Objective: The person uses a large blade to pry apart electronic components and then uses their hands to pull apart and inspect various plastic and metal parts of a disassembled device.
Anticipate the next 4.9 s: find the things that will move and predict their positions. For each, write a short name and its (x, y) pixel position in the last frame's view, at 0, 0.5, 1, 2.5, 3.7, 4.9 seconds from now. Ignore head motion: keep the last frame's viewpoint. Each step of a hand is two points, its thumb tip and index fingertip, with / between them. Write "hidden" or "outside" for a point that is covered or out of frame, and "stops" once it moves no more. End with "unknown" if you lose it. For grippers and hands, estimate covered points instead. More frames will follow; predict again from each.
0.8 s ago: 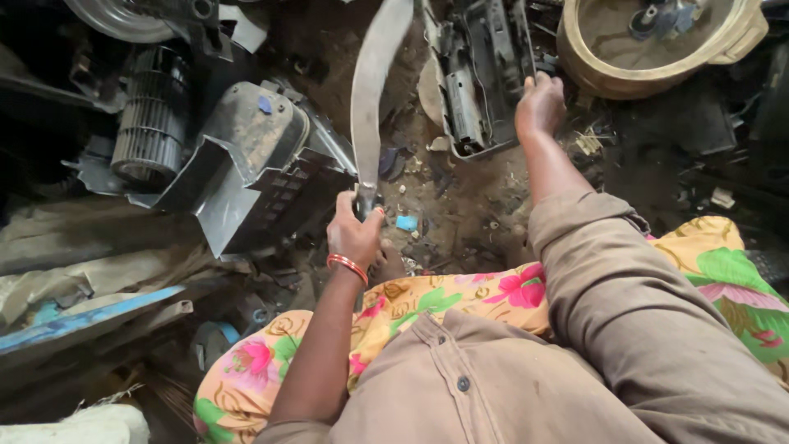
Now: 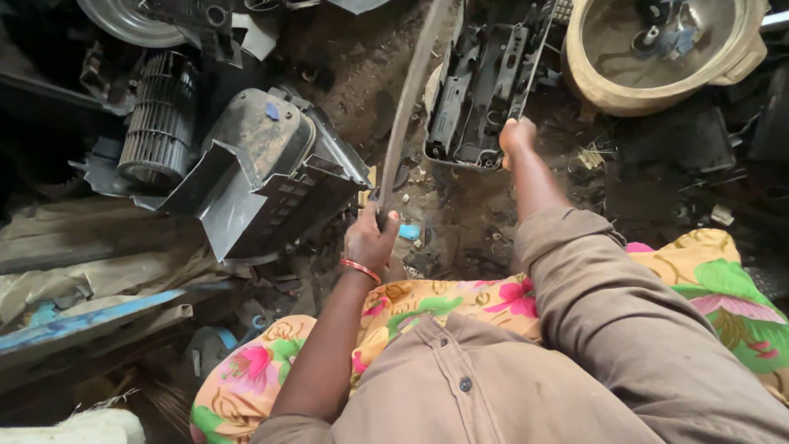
large curved machete: (396, 142) (392, 152) (380, 126) (401, 193) (381, 152) (384, 175)
long black plastic device housing: (487, 72) (493, 69) (491, 65) (474, 46) outside outside
left hand: (396, 217)/(383, 211) (392, 216)/(383, 220) (385, 206)/(374, 209) (407, 213)/(393, 220) (383, 209)/(372, 216) (380, 222)/(368, 227)
right hand: (509, 120)/(505, 116) (498, 115)/(498, 114) (503, 97)/(507, 111) (497, 117)/(510, 115) outside (542, 28)/(569, 33)

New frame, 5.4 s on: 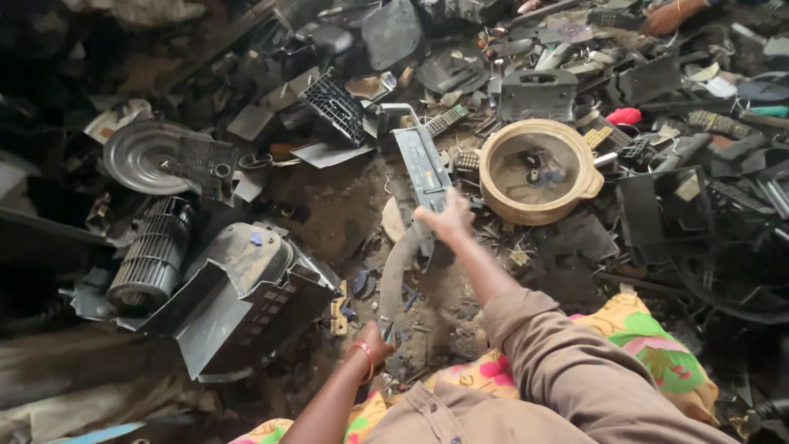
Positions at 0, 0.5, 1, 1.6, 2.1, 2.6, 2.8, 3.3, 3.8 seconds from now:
large curved machete: (391, 296) (390, 279) (378, 256) (358, 287) (331, 307) (337, 265) (361, 270) (400, 274) (387, 273)
long black plastic device housing: (419, 173) (440, 177) (436, 181) (413, 204) (431, 207) (423, 191) (413, 197) stops
left hand: (396, 346)/(378, 335) (375, 329)/(365, 318) (320, 319)/(303, 308) (304, 349)/(285, 339) (266, 371)/(246, 359) (295, 347)/(274, 343) (330, 346)/(310, 342) (405, 323)/(405, 327) (388, 323)/(384, 324)
right hand: (420, 214)/(453, 186) (467, 223)/(474, 191) (479, 176)/(484, 165) (457, 201)/(461, 188) (506, 197)/(512, 194) (479, 178)/(491, 175) (479, 192)/(489, 190) (479, 193)/(489, 188) (480, 189)/(486, 184)

